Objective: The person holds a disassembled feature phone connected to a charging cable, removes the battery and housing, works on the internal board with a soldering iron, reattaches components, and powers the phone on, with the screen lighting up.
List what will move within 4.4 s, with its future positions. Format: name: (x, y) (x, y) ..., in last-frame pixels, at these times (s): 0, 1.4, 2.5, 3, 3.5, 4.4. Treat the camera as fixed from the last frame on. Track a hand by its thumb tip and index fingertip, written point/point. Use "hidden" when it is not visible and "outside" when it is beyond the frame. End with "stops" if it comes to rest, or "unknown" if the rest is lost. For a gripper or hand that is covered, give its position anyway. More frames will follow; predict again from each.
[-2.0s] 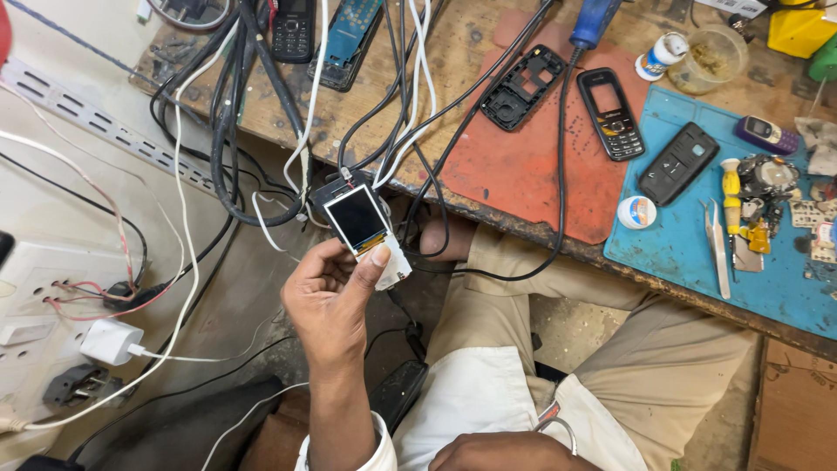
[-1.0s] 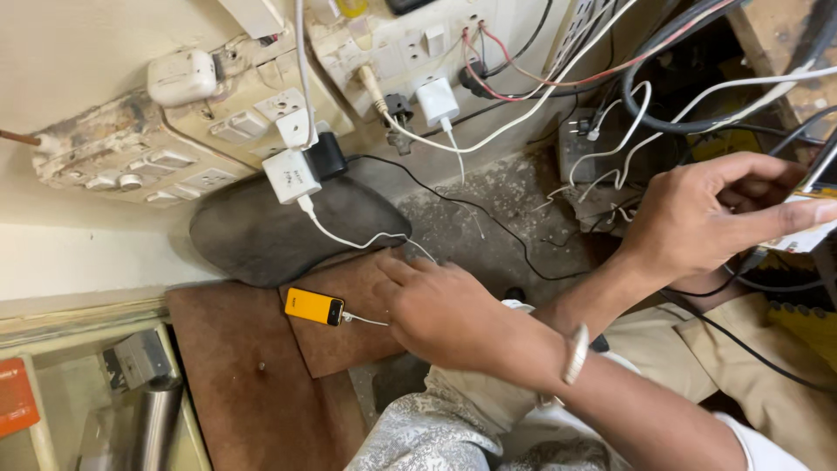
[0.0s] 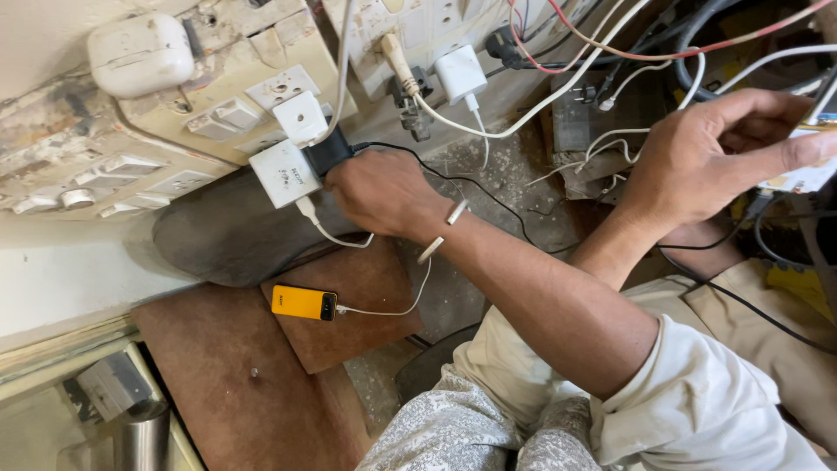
feature phone circuit board with screen: (811, 154) outside outside outside outside outside
left hand: outside/(829, 105) outside outside outside outside outside
right hand: (339, 187)/(335, 194) (723, 349)/(720, 333) (728, 340)/(718, 325) (712, 352)/(704, 336) unknown

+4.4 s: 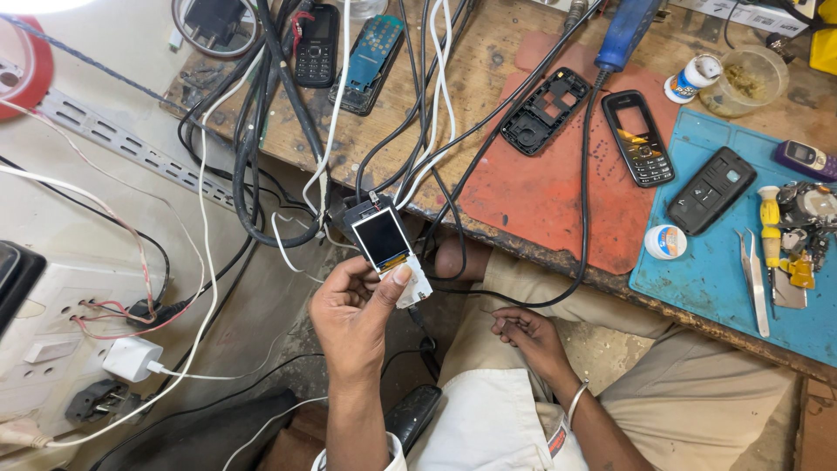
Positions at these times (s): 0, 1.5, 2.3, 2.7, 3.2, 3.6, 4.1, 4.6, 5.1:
feature phone circuit board with screen: (387, 251) (418, 291) (418, 303) (417, 326) (399, 369) (404, 371) (382, 383) (378, 377) (409, 363)
black phone battery: hidden hidden hidden (440, 327) (503, 336) (514, 350) (495, 362) (472, 376) (443, 393)
left hand: (403, 275)/(389, 258) (429, 319)/(417, 296) (439, 332)/(411, 283) (429, 358)/(415, 300) (393, 414)/(413, 325) (397, 418)/(417, 328) (372, 432)/(400, 341) (366, 424)/(398, 335) (380, 388)/(431, 336)
right hand: (499, 321)/(490, 312) (455, 331)/(446, 299) (444, 351)/(444, 321) (465, 363)/(458, 309) (529, 354)/(509, 294) (536, 371)/(527, 319) outside outside (455, 432)/(465, 427)

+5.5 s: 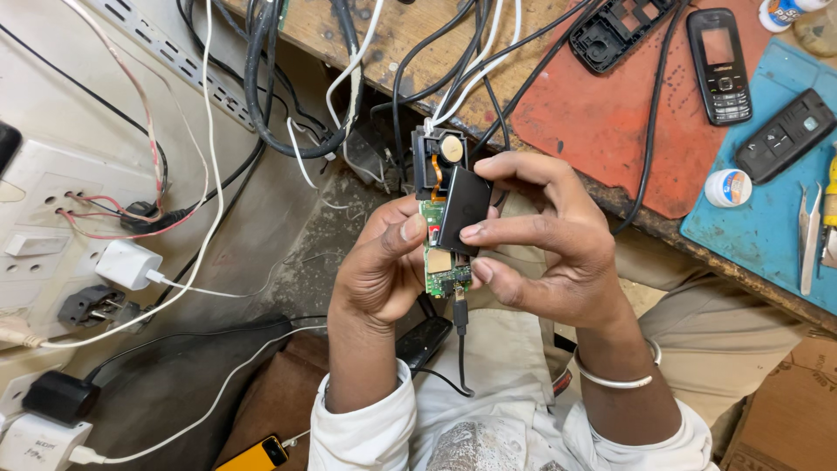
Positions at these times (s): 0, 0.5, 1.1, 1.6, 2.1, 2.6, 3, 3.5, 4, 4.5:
feature phone circuit board with screen: (437, 212) (428, 208) (443, 201) (452, 194) (482, 179) (489, 186) (479, 164) (478, 148) (495, 145) (494, 142)
black phone battery: (464, 211) (442, 234) (457, 227) (473, 221) (502, 203) (504, 212) hidden hidden hidden hidden
left hand: (412, 219)/(465, 203) (407, 219)/(459, 211) (423, 215)/(468, 201) (445, 214)/(477, 192) (460, 203)/(503, 176) (481, 220)/(509, 217) (485, 202)/(485, 185) (493, 183)/(482, 169) (508, 183)/(494, 169) (508, 178)/(497, 165)
right hand: (481, 263)/(474, 231) (469, 277)/(471, 233) (491, 274)/(486, 212) (487, 268)/(518, 178) (502, 248)/(582, 171) (497, 262)/(574, 188) (527, 230)/(571, 140) (587, 164)/(607, 140) (594, 159)/(608, 144) (597, 156)/(610, 140)

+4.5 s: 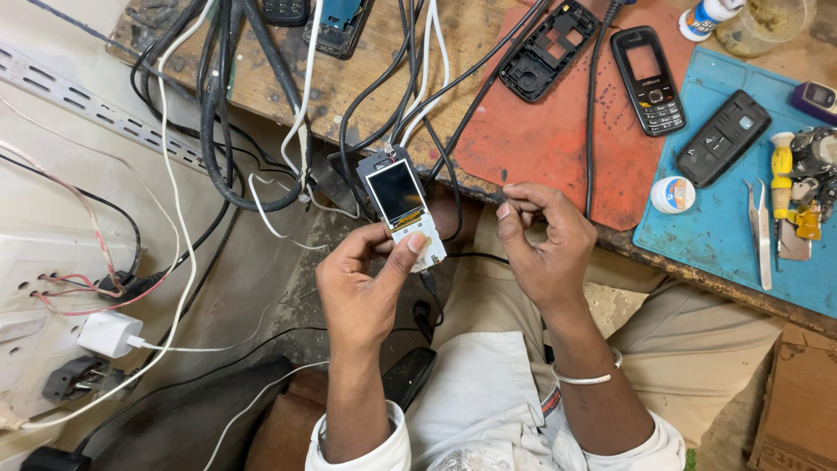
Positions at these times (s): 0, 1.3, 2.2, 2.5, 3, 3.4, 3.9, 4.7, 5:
feature phone circuit board with screen: (402, 208) (309, 221) (308, 222) (325, 222) (353, 222) (319, 216) (299, 221) (305, 221) (306, 221)
black charging cable: (405, 328) (405, 328) (405, 328) (405, 328) (375, 357) (367, 348) (164, 407) stops
white charging cable: (417, 120) (417, 120) (386, 195) (419, 251) (439, 245) (439, 240) (432, 243) (398, 304) (382, 349)
left hand: (417, 241)/(409, 227) (335, 256)/(322, 240) (330, 257)/(320, 242) (349, 258)/(338, 243) (373, 256)/(360, 245) (350, 248)/(336, 243) (326, 252)/(314, 242) (331, 250)/(327, 242) (332, 252)/(328, 245)
right hand: (504, 207)/(512, 191) (469, 271)/(470, 258) (380, 250)/(385, 247) (441, 282)/(436, 261) (403, 314)/(418, 287) (374, 287)/(392, 267) (416, 284)/(393, 239) (395, 354)/(394, 336) (380, 409)/(364, 386)

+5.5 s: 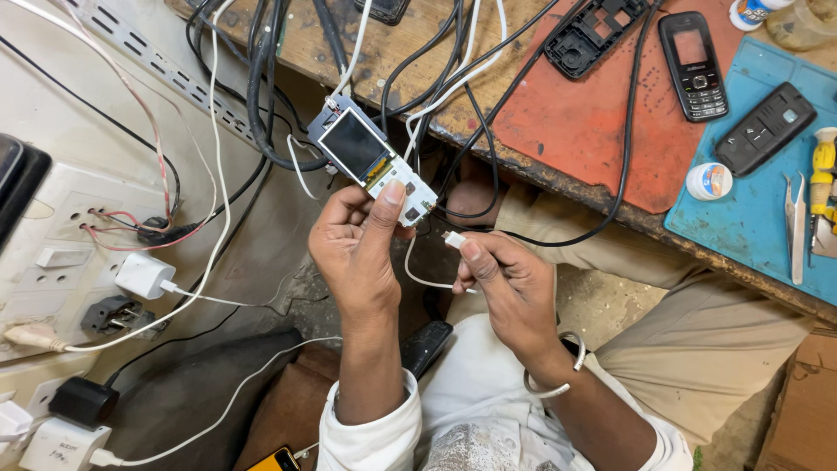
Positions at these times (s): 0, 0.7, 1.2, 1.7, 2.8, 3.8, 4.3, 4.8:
feature phone circuit board with screen: (370, 158) (381, 162) (381, 155) (379, 151) (392, 148) (393, 145) stops
white charging cable: (416, 277) (425, 282) (428, 271) (429, 266) (457, 254) (442, 247) stops
left hand: (393, 190)/(388, 185) (407, 193)/(401, 189) (405, 183)/(400, 183) (404, 179)/(400, 179) (416, 181)/(402, 178) (417, 176)/(404, 175) (408, 174)/(396, 167) (410, 173)/(401, 162)
right hand: (472, 249)/(452, 243) (463, 238)/(443, 242) (460, 230)/(440, 232) (460, 226)/(439, 227) (478, 223)/(459, 212) (473, 270)/(467, 263) (467, 269)/(464, 263) (466, 270)/(463, 263)

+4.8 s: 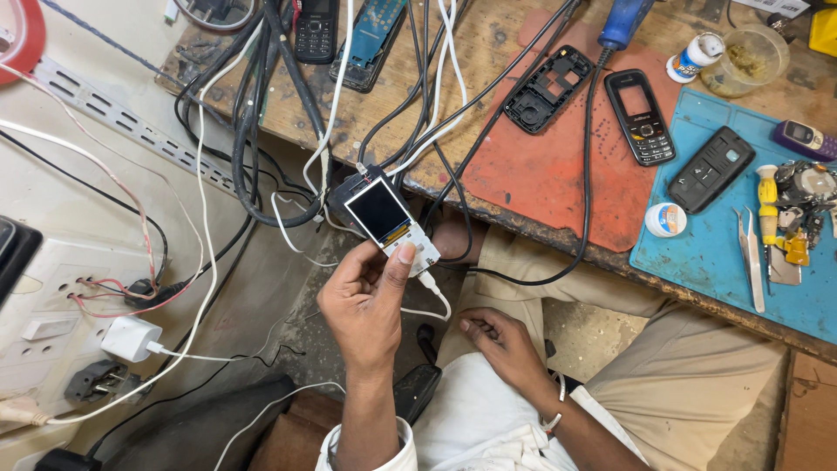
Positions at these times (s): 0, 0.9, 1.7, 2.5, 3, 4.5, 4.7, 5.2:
feature phone circuit board with screen: (385, 221) (421, 228) (399, 264) (394, 275) (397, 285) (391, 277) (387, 277) (385, 284)
black phone battery: hidden hidden (410, 287) (400, 300) (409, 313) (393, 305) (390, 301) (404, 306)
left hand: (407, 251)/(397, 238) (428, 265)/(411, 230) (382, 284)/(415, 254) (374, 293)/(416, 266) (376, 304)/(424, 277) (362, 293)/(415, 269) (362, 295)/(411, 268) (365, 299)/(409, 254)
right hand: (465, 326)/(462, 318) (453, 282)/(448, 249) (450, 337)/(426, 296) (430, 339)/(419, 292) (436, 329)/(439, 294) (430, 334)/(424, 266) (421, 352)/(412, 263) (425, 348)/(436, 277)

